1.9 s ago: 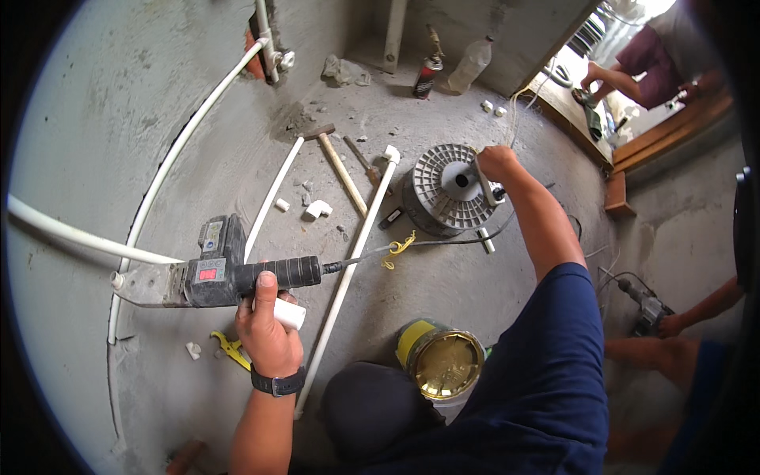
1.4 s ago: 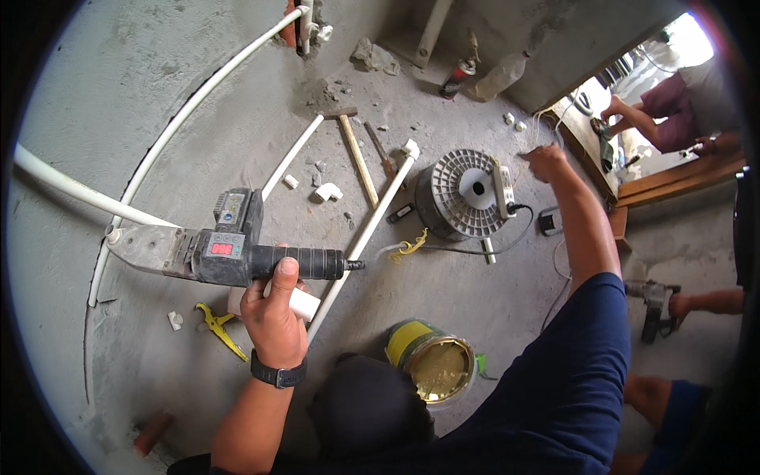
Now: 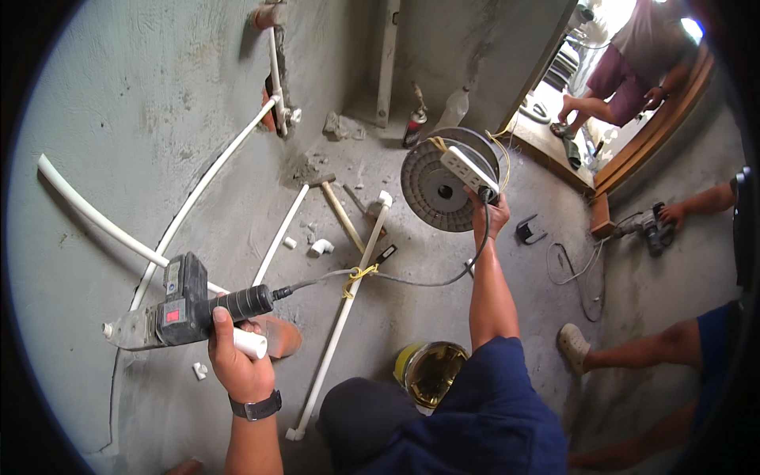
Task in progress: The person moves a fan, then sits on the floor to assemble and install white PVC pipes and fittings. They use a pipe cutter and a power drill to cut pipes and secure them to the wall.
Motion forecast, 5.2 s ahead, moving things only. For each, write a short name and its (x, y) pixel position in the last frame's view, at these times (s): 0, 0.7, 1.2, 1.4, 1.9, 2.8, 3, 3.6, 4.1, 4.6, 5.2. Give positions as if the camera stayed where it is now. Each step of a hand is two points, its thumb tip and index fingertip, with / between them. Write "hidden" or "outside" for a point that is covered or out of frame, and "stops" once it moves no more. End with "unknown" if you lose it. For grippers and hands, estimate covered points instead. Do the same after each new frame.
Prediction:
gray pipe fusion welder: (178, 316) (112, 334) (115, 372) (127, 385) (169, 411) (184, 326) (219, 352) (211, 383) (186, 382) (179, 369) (181, 366)
white pipe tee fitting: (249, 343) (177, 359) (173, 391) (179, 399) (221, 445) (196, 426) (193, 423) (149, 386) (141, 374) stops
gray cable reel with power strip: (448, 185) (486, 216) (407, 268) (387, 266) (338, 265) (265, 330) stops
left hand: (212, 310)/(223, 302) (137, 324)/(153, 326) (142, 359)/(152, 359) (151, 373)/(159, 373) (203, 422)/(209, 421) (216, 395)/(211, 395) (181, 406)/(188, 409) (138, 385)/(144, 380) (130, 381)/(134, 375) stops
right hand: (470, 188)/(483, 189) (519, 215)/(527, 226) (438, 264)/(440, 278) (416, 266)/(417, 276) (356, 276)/(363, 277) (230, 373)/(231, 356) (244, 382)/(256, 365) (234, 402)/(242, 395) (208, 409)/(225, 405) (200, 394)/(216, 391) (202, 391)/(213, 390)

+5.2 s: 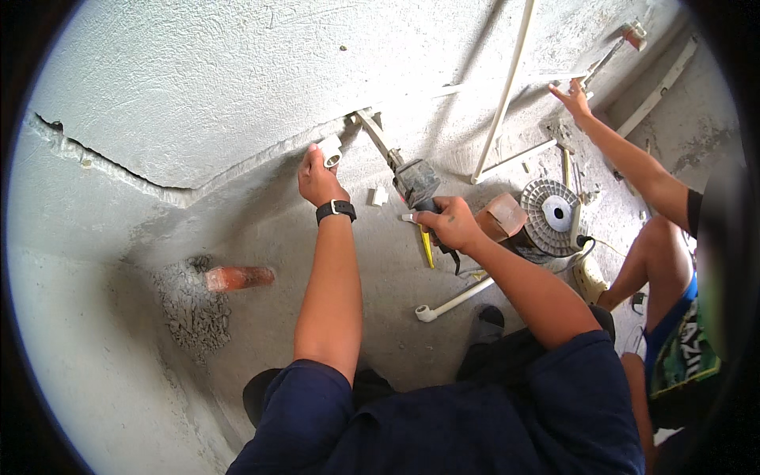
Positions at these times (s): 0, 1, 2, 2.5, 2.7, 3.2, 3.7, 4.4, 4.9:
gray pipe fusion welder: (414, 180) (432, 196) (478, 207) (440, 207) (429, 199) (419, 192) (416, 195) (411, 198) (409, 203)
white pipe tee fitting: (329, 151) (336, 162) (347, 166) (352, 167) (343, 166) (344, 146) stops
left hand: (311, 146)/(315, 147) (321, 146)/(326, 144) (377, 122)/(374, 118) (332, 153)/(341, 152) (326, 161)/(331, 157) (331, 142)/(334, 138) (334, 138)/(336, 134) stops
right hand: (418, 217)/(427, 224) (434, 231)/(448, 236) (471, 243)/(478, 251) (439, 243)/(453, 251) (427, 237)/(440, 244) (420, 229)/(433, 241) (416, 227)/(427, 238) (409, 229)/(423, 243) (409, 234)/(427, 246)

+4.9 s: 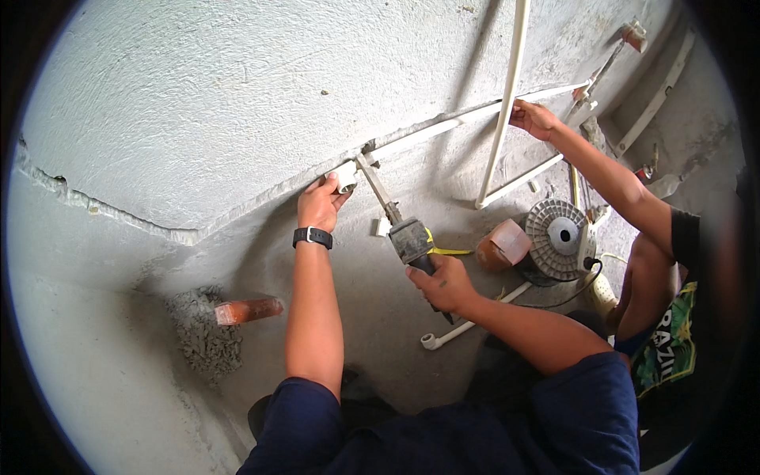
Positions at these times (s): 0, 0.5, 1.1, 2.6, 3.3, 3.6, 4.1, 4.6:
gray pipe fusion welder: (408, 239) (409, 238) (410, 241) (416, 244) (411, 218) (414, 246) (414, 247) (415, 238)
right hand: (409, 271)/(427, 281) (410, 271)/(428, 279) (409, 273)/(431, 281) (422, 284)/(432, 279) (424, 279)/(440, 283) (417, 288)/(429, 278) (413, 283)/(422, 271) (423, 290)/(435, 283)

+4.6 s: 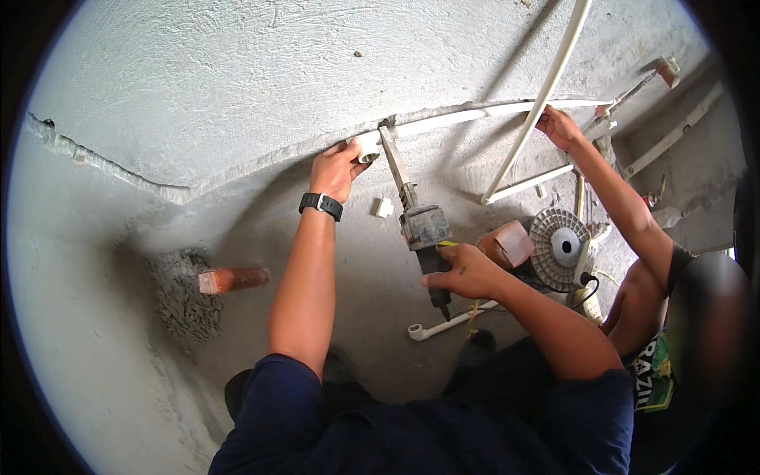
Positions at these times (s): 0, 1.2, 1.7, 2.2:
white pipe tee fitting: (367, 146) (368, 147) (370, 152) (339, 196)
left hand: (356, 139)/(363, 140) (357, 136)/(361, 140) (358, 142)/(362, 145) (328, 180)/(333, 187)
right hand: (425, 282)/(436, 276) (412, 265)/(427, 265) (417, 271)/(434, 274) (417, 270)/(433, 268)

